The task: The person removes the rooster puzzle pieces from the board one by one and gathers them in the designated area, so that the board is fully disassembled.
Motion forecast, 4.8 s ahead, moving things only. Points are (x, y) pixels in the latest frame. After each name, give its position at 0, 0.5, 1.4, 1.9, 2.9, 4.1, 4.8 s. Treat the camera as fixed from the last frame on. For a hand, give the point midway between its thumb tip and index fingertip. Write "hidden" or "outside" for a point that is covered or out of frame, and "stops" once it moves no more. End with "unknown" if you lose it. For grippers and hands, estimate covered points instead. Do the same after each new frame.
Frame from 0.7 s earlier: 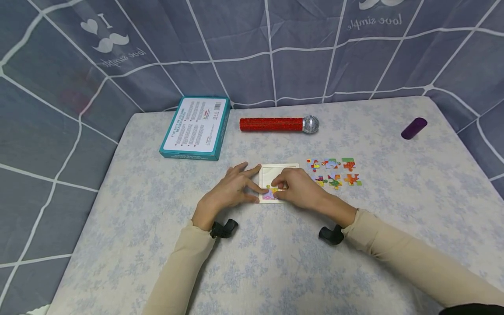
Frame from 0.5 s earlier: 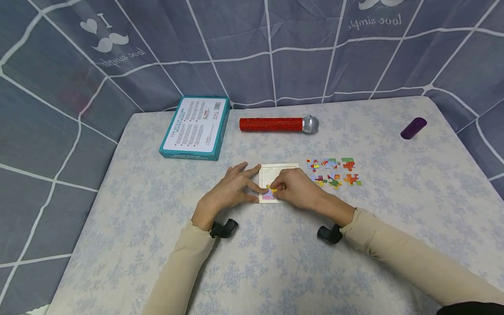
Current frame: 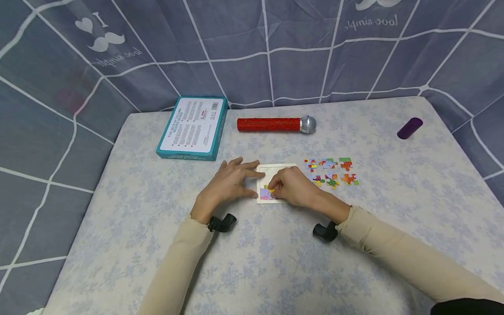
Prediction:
purple, pink and green puzzle piece: (265, 192) (266, 193) (266, 193) (287, 193) (317, 195) hidden hidden
right hand: (268, 193) (268, 192) (268, 190) (291, 189) (320, 193) (281, 189) (279, 194)

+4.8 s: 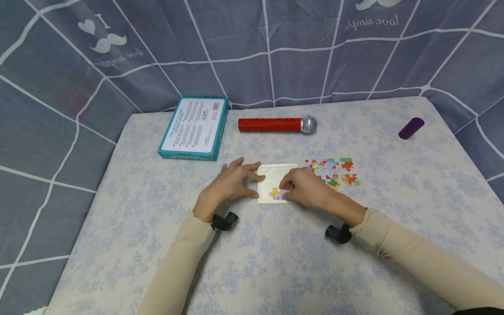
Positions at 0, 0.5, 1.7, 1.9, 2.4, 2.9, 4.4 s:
yellow and purple puzzle piece: (277, 193) (277, 194) (337, 195) (337, 195) (336, 195) hidden (335, 196)
lavender and green puzzle piece: (290, 192) (290, 192) (290, 192) (290, 192) (290, 192) (290, 192) (316, 194)
right hand: (280, 194) (281, 192) (340, 191) (339, 191) (337, 191) (306, 183) (314, 185)

